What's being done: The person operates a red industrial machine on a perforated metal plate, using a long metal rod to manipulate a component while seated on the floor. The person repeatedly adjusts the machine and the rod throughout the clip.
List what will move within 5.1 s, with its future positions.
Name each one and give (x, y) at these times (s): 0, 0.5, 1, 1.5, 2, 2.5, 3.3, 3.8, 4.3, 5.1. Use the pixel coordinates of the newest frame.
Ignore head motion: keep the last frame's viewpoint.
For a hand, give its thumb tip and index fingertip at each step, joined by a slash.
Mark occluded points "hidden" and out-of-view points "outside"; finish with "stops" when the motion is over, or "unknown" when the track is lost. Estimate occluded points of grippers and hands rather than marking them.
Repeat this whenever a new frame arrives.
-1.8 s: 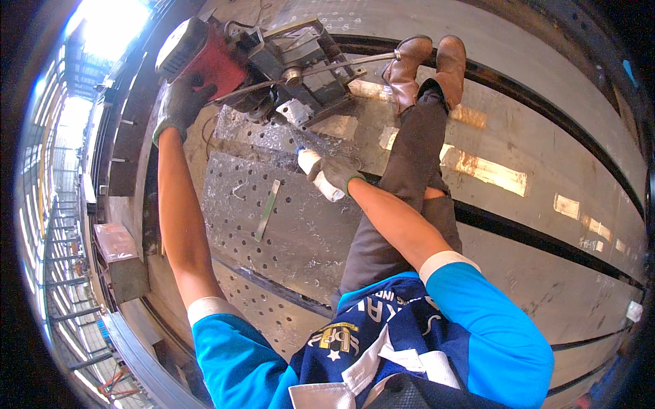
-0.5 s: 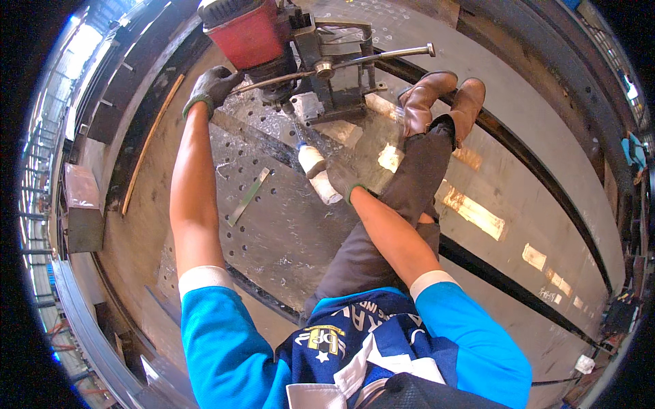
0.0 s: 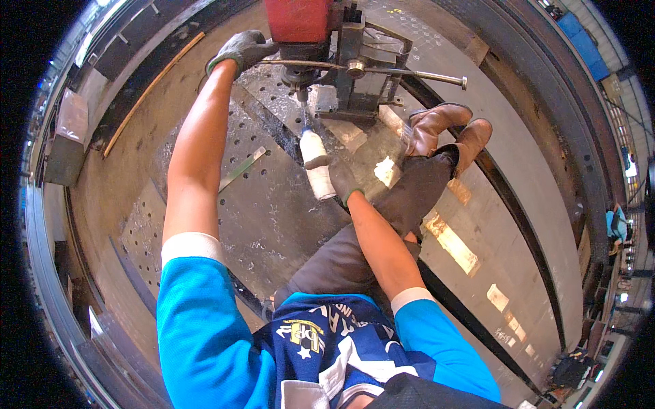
right hand: (328, 158)/(326, 163) (328, 161)/(327, 163) (328, 160)/(314, 166) (336, 143)/(330, 148) (333, 151)/(331, 155) (335, 152)/(327, 159) (336, 155)/(336, 157) (343, 157)/(338, 159) (326, 152)/(326, 155) (326, 151)/(325, 154)

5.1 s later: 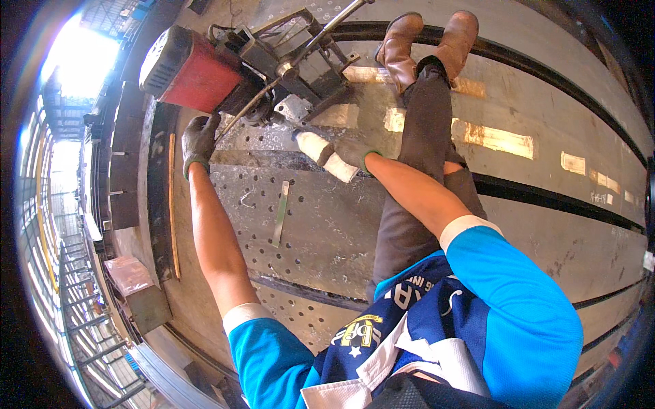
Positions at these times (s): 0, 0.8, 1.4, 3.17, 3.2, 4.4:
white plastic squeeze bottle: (325, 155) (331, 161) (335, 160) (340, 156) stops

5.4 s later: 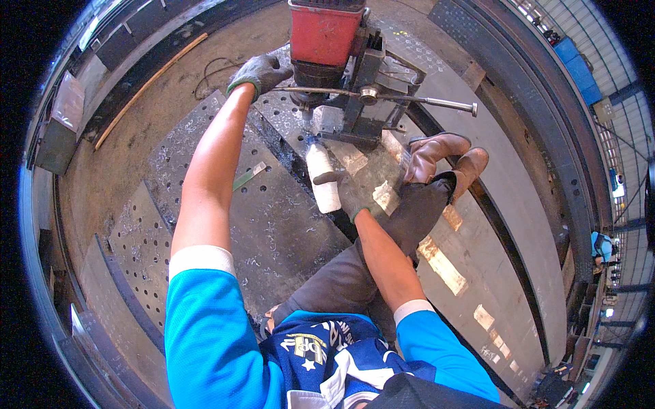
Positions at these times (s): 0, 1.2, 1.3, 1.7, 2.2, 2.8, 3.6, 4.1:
right hand: (336, 177)/(323, 183) (335, 176)/(320, 183) (337, 177)/(325, 182) (338, 176)/(324, 183) (339, 175)/(336, 180) (337, 174)/(331, 177) (341, 173)/(325, 184) (337, 176)/(324, 183)

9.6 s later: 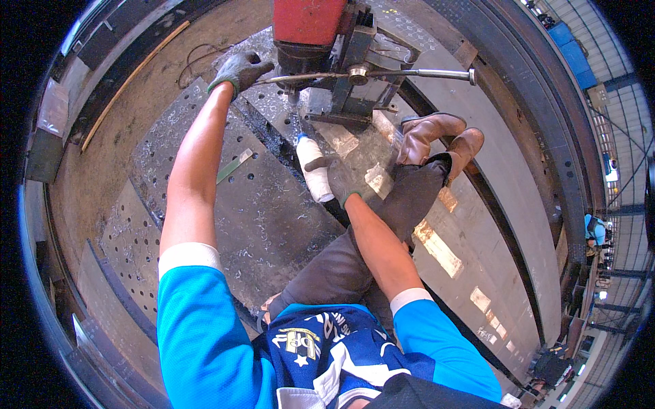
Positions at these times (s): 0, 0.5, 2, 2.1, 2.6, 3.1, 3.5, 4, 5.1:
white plastic squeeze bottle: (313, 168) (312, 165) (299, 161) (299, 162) (302, 165) (303, 166) (303, 166) (301, 166) (298, 162)
long metal drill feed lever: (361, 75) (360, 74) (344, 71) (344, 71) (345, 71) (345, 71) (344, 71) (345, 72) (334, 69)
left hand: (271, 65)/(257, 64) (270, 65)/(256, 65) (264, 68)/(254, 68) (265, 68)/(254, 68) (264, 67)/(256, 70) (264, 69)/(254, 70) (264, 69)/(254, 71) (265, 69)/(255, 71) (236, 69)/(235, 72)
right hand: (324, 162)/(312, 166) (325, 161)/(318, 162) (316, 158)/(306, 159) (319, 159)/(308, 164) (320, 158)/(303, 165) (320, 158)/(304, 167) (316, 159)/(310, 161) (313, 158)/(308, 158) (314, 154)/(299, 161)

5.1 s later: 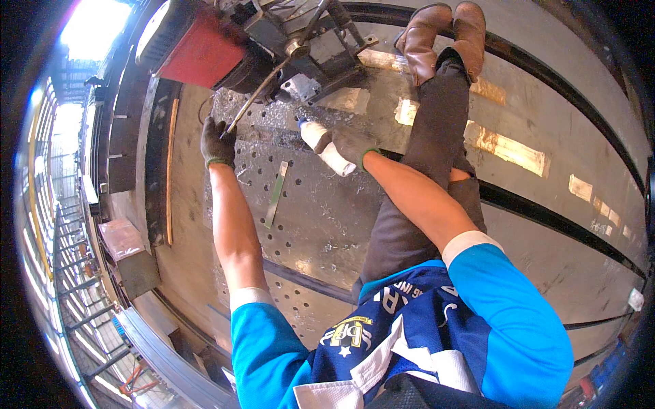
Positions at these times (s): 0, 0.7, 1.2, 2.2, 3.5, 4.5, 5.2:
long metal drill feed lever: (294, 51) (297, 49) (294, 50) (294, 60) (311, 40) stops
left hand: (219, 118)/(221, 120) (182, 101)/(181, 99) (208, 110)/(206, 104) (241, 102)/(240, 109) stops

